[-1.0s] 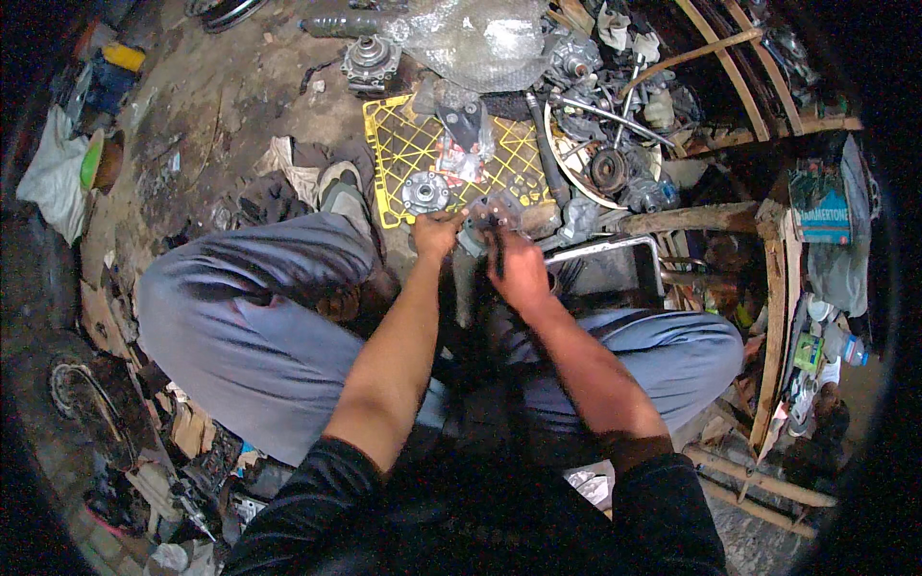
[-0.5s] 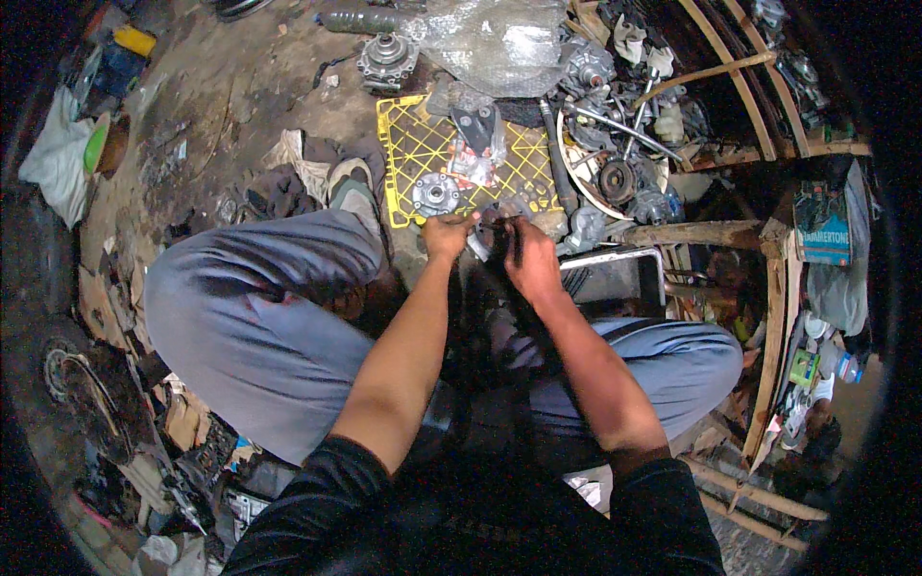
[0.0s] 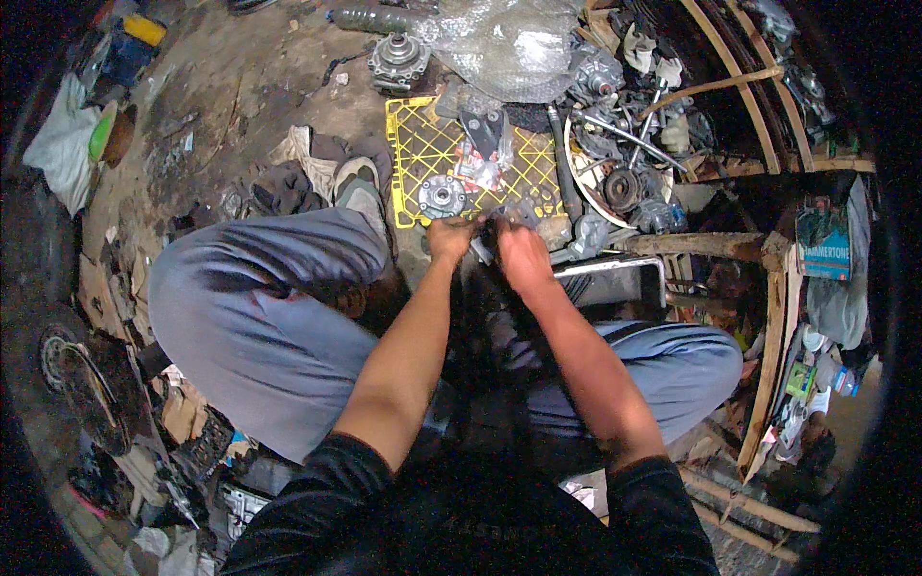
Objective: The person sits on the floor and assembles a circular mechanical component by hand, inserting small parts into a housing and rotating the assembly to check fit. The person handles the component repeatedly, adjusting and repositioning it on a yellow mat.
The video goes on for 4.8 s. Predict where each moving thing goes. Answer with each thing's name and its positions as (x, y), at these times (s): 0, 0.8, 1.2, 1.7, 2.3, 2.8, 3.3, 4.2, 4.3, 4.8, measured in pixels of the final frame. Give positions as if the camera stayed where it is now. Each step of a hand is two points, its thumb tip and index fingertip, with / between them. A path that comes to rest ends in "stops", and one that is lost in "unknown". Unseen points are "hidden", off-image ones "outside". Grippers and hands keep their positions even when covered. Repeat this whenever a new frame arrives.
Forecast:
round metal clutch plate with holes: (487, 238) (503, 236) (499, 235) (496, 235) (506, 230) (507, 230) (508, 232) (503, 234) (505, 234) (511, 237)
dark-handled hand tool: (496, 235) (557, 265) (536, 262) (537, 261) (537, 251) (526, 249) (521, 257) (535, 250) (549, 250) (585, 233)
left hand: (482, 220)/(469, 232) (488, 222)/(475, 229) (487, 235)/(472, 226) (485, 234)/(470, 225) (484, 236)/(470, 228) (491, 240)/(475, 227) (495, 240)/(476, 230) (486, 227)/(481, 209) (488, 223)/(486, 206) (513, 211)/(511, 207)
right hand: (507, 241)/(504, 230) (560, 284)/(573, 262) (538, 285)/(546, 268) (537, 277)/(544, 262) (505, 267)/(507, 269) (519, 271)/(523, 270) (523, 278)/(536, 269) (537, 267)/(536, 268) (560, 260)/(564, 255) (581, 238)/(589, 227)

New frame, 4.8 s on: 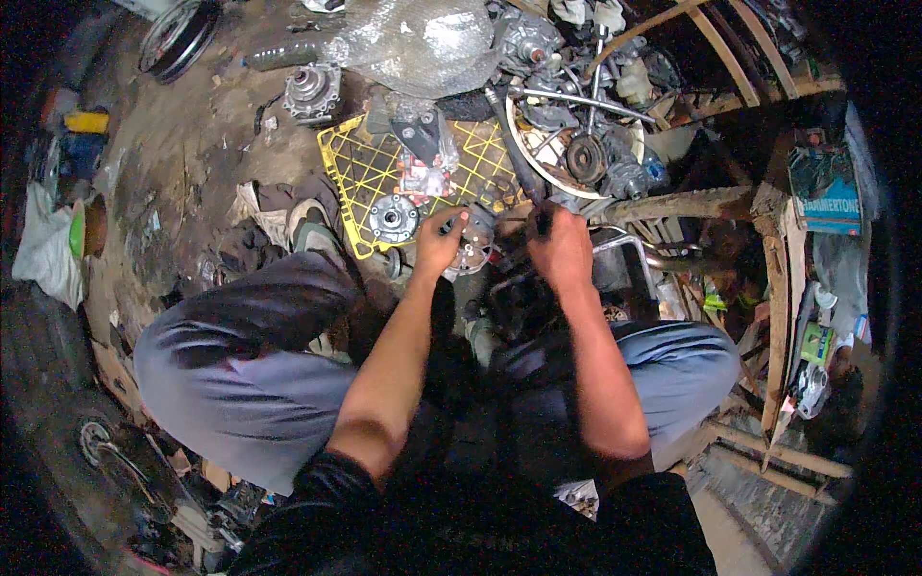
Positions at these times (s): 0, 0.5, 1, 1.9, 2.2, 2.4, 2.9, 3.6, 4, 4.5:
dark-handled hand tool: (542, 226) (513, 234) (515, 229) hidden hidden hidden hidden hidden hidden hidden
curved metal clutch shoe: hidden hidden hidden hidden hidden hidden hidden (486, 216) (486, 223) (504, 200)
left hand: (465, 216)/(463, 211) (434, 198)/(461, 215) (443, 202)/(460, 216) (410, 206)/(460, 207) (450, 206)/(464, 211) (468, 214)/(464, 210) (472, 230)/(473, 214) (474, 222)/(471, 215) (485, 226)/(469, 222) (449, 213)/(446, 205)
right hand: (537, 234)/(544, 217) (516, 242)/(515, 222) (509, 228)/(511, 218) (492, 198)/(495, 201) (489, 184)/(493, 187) (495, 186)/(498, 189) (492, 218)/(499, 222) (502, 237)/(500, 225) (491, 241)/(495, 228) (493, 190)/(495, 191)

